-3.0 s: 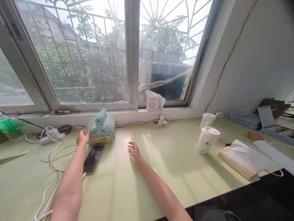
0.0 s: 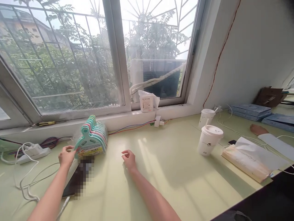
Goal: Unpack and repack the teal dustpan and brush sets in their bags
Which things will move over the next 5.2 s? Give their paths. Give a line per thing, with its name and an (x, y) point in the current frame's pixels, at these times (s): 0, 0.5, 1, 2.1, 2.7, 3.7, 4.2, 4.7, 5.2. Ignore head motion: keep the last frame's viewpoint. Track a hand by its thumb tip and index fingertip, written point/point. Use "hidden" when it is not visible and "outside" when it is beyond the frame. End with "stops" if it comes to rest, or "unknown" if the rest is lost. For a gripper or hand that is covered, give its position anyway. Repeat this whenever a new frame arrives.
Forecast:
teal dustpan: (89, 143) (96, 139) (132, 146) (141, 148) (139, 148) (145, 160) (130, 158) (136, 161) (150, 163)
teal hand brush: (90, 144) (96, 139) (131, 149) (142, 150) (140, 150) (143, 165) (163, 162) (157, 161) (150, 164)
yellow label card: (91, 151) (111, 152) (132, 153) (146, 153) (143, 153) (186, 156) stops
clear plastic bag: (88, 144) (96, 140) (130, 153) (103, 160) (80, 185) stops
left hand: (80, 144)/(73, 148) (91, 141)/(87, 139) unknown
right hand: (123, 157)/(122, 154) (124, 156)/(121, 154) (134, 156)/(131, 158) (149, 154)/(150, 150) (145, 154)/(147, 151) (145, 152)/(145, 154) (158, 152)/(158, 152) (152, 154)/(153, 152) (143, 161)/(143, 160)

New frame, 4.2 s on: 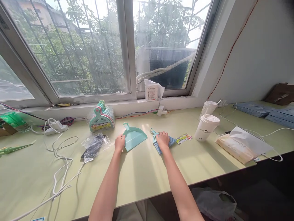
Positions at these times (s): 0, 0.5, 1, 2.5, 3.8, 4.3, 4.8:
teal dustpan: (134, 138) (139, 140) (151, 142) (134, 134) (134, 134) (137, 133) (136, 132)
teal hand brush: (162, 142) (157, 141) (151, 142) (135, 134) (135, 135) (137, 134) (136, 133)
yellow label card: (184, 139) (184, 139) (184, 139) (156, 132) (156, 135) (147, 129) (140, 135)
left hand: (124, 135)/(125, 136) (130, 137)/(131, 140) (137, 141)/(141, 137) (128, 131)/(131, 132) (130, 133)/(129, 131) (136, 132)/(136, 131) (133, 132)/(132, 131)
right hand: (158, 134)/(158, 135) (153, 135)/(154, 134) (145, 139)/(145, 139) (162, 138)/(155, 135) (155, 134)/(156, 135) (139, 134)/(142, 130) (140, 139)/(136, 138)

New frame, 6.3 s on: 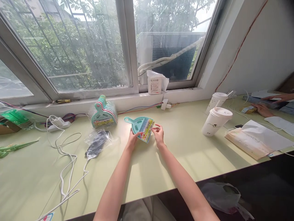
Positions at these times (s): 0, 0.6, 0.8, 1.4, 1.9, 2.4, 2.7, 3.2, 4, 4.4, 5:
teal dustpan: (142, 128) (141, 128) (141, 128) (145, 127) (141, 133) (144, 130) (143, 129) (144, 127) (149, 121) (146, 123) (148, 124)
teal hand brush: (142, 128) (141, 128) (141, 128) (145, 127) (142, 133) (144, 130) (143, 129) (144, 127) (149, 121) (147, 124) (148, 126)
yellow label card: (147, 130) (144, 129) (144, 130) (150, 129) (147, 133) (148, 131) (147, 130) (148, 130) (154, 126) (150, 128) (150, 131)
clear plastic bag: (100, 142) (100, 142) (100, 142) (97, 144) (113, 128) (126, 123) (123, 122) (136, 123) (148, 117) (145, 119) (148, 121)
left hand: (142, 132)/(137, 126) (140, 132)/(136, 126) (140, 132)/(136, 126) (112, 132)/(104, 129) (118, 130)/(119, 127) (133, 130)/(131, 126) (127, 127)/(125, 125) (141, 131)/(140, 126) (144, 130)/(148, 127) (141, 131)/(135, 128) (140, 133)/(136, 128)
right hand: (152, 128)/(155, 125) (148, 128)/(147, 126) (147, 129)/(147, 127) (150, 131)/(151, 128) (147, 134)/(147, 131) (147, 133)/(149, 130) (146, 132)/(148, 130) (147, 131)/(149, 129) (152, 127)/(155, 125) (148, 130)/(151, 127) (155, 126)/(157, 126)

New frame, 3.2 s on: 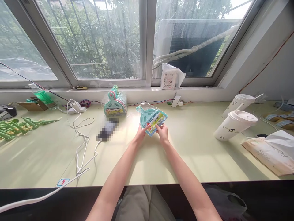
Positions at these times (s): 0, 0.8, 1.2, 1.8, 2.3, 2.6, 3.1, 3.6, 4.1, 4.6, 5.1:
teal dustpan: (152, 120) (158, 115) (155, 117) (156, 118) (156, 118) (156, 117) (160, 116) (155, 117) (155, 118) (153, 118) (146, 118)
teal hand brush: (153, 120) (158, 115) (155, 117) (157, 119) (156, 119) (156, 118) (160, 116) (155, 118) (155, 119) (153, 119) (146, 119)
yellow label card: (156, 124) (162, 120) (157, 122) (157, 125) (157, 123) (157, 121) (160, 119) (156, 122) (157, 124) (155, 123) (148, 123)
clear plastic bag: (145, 114) (157, 110) (155, 112) (157, 114) (157, 115) (157, 114) (160, 114) (155, 118) (155, 123) (153, 123) (147, 121)
left hand: (149, 124)/(148, 119) (152, 123)/(156, 121) (149, 124)/(143, 120) (148, 125)/(145, 120) (148, 125)/(144, 119) (151, 124)/(144, 119) (153, 126)/(156, 127) (151, 124)/(150, 120) (151, 125)/(149, 120) (149, 125)/(147, 121) (142, 123)/(139, 117)
right hand: (155, 124)/(157, 123) (160, 121)/(163, 119) (156, 123)/(159, 121) (163, 121)/(165, 121) (165, 119)/(163, 119) (160, 122)/(162, 120) (163, 121)/(166, 120) (160, 122)/(162, 120) (158, 125)/(160, 121) (157, 125)/(160, 122) (160, 130)/(160, 124)

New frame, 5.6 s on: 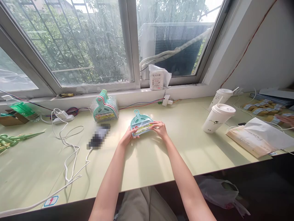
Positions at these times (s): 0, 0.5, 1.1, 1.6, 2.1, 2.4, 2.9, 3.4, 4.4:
teal dustpan: (141, 124) (143, 124) (149, 119) (146, 118) (139, 107) (139, 100) stops
teal hand brush: (142, 125) (143, 124) (149, 120) (146, 119) (139, 108) (139, 101) stops
yellow label card: (143, 130) (144, 130) (149, 126) (146, 125) (139, 112) (139, 105) stops
clear plastic bag: (142, 126) (143, 126) (149, 121) (146, 120) (139, 108) (139, 101) stops
left hand: (139, 129)/(138, 124) (140, 129)/(139, 123) (148, 141)/(146, 124) (135, 125)/(132, 120) (131, 113)/(132, 112) (132, 107)/(131, 105) (132, 106)/(132, 106) (132, 111)/(130, 107) (139, 111)/(136, 106)
right hand: (150, 127)/(151, 128) (150, 126)/(152, 121) (156, 124)/(159, 120) (153, 124)/(157, 123) (146, 111)/(147, 110) (145, 105)/(148, 101) (145, 103)/(148, 99) (145, 106)/(150, 100) (144, 111)/(144, 105)

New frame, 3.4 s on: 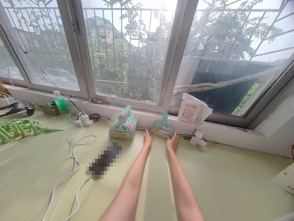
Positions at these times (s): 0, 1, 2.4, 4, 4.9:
teal dustpan: (162, 128) (163, 125) (162, 129) (162, 126) (157, 137)
teal hand brush: (162, 129) (163, 126) (162, 131) (162, 127) (157, 138)
clear plastic bag: (162, 129) (163, 126) (162, 131) (162, 127) (157, 138)
bagged teal dustpan and brush set: (120, 131) (120, 131) (120, 131) (150, 150) (149, 153)
left hand: (151, 136)/(150, 130) (159, 139)/(158, 132) (113, 128)/(106, 124) (143, 152)/(146, 151) (144, 151)/(145, 147)
right hand: (168, 136)/(177, 131) (165, 140)/(167, 132) (171, 163)/(166, 155) (161, 137)/(162, 132) (166, 140)/(162, 131)

